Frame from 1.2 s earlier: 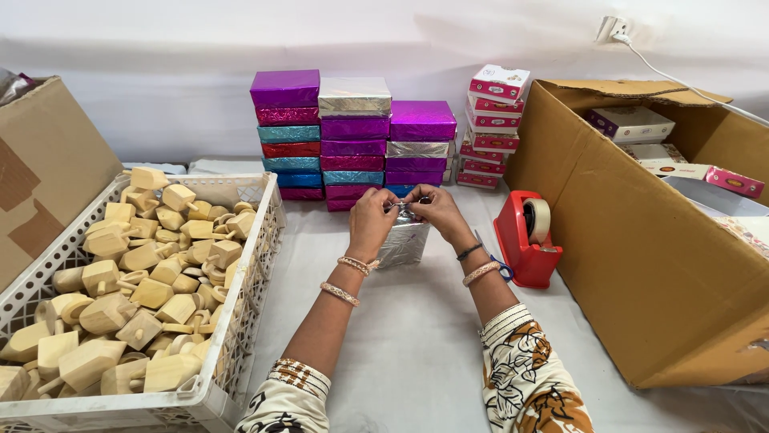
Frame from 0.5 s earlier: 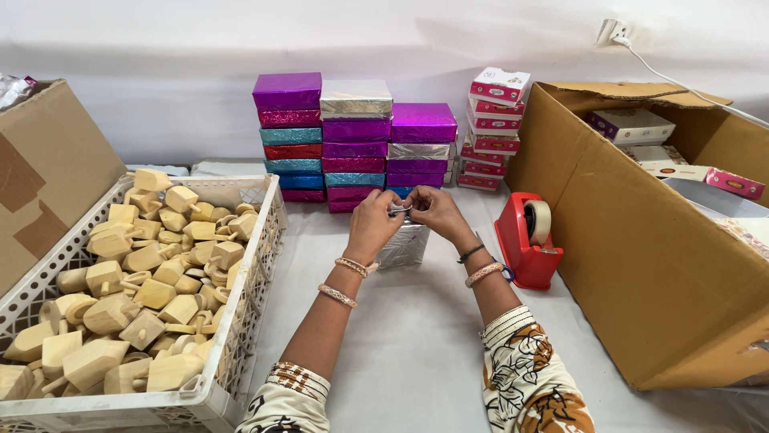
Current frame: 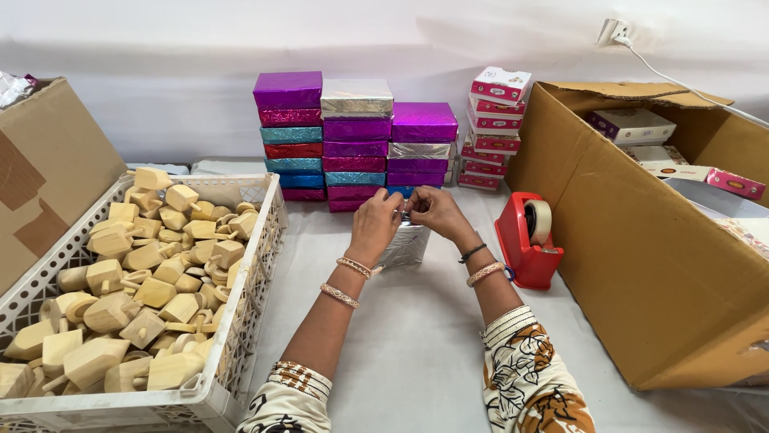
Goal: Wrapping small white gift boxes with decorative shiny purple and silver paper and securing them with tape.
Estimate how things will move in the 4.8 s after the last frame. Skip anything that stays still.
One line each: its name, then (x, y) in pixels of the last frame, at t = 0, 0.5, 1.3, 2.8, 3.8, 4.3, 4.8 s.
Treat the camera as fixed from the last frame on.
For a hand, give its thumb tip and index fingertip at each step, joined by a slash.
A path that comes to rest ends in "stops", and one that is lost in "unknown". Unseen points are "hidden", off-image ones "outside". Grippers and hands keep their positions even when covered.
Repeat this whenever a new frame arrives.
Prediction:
piece of clear tape: hidden hidden hidden (562, 239) (573, 254) (482, 230) (419, 207)
left hand: (397, 213)/(397, 206) (396, 222)/(398, 219) (401, 225)/(413, 206) stops
right hand: (410, 215)/(411, 210) (416, 220)/(411, 215) (420, 222)/(413, 214) (568, 236)/(572, 240) (576, 257)/(577, 259) (479, 233)/(483, 234) (422, 203)/(427, 200)

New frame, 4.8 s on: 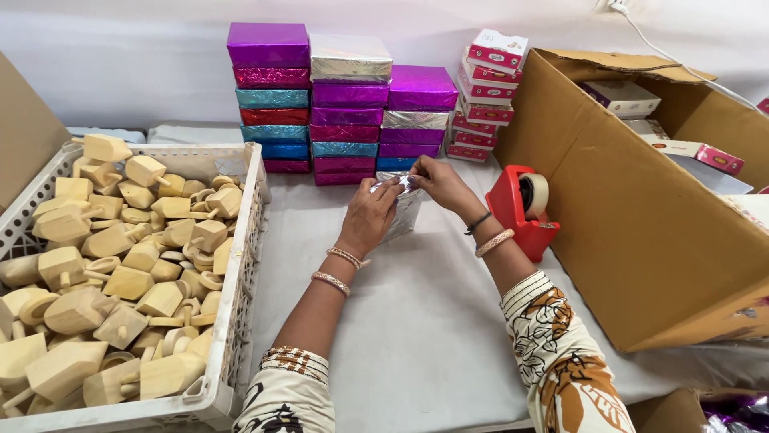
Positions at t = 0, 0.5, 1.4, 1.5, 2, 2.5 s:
right hand: (411, 178)/(415, 175) (408, 181)/(413, 164) (443, 171)/(441, 167) (471, 173)/(469, 170) (558, 210)/(567, 216) (562, 211)/(559, 214)

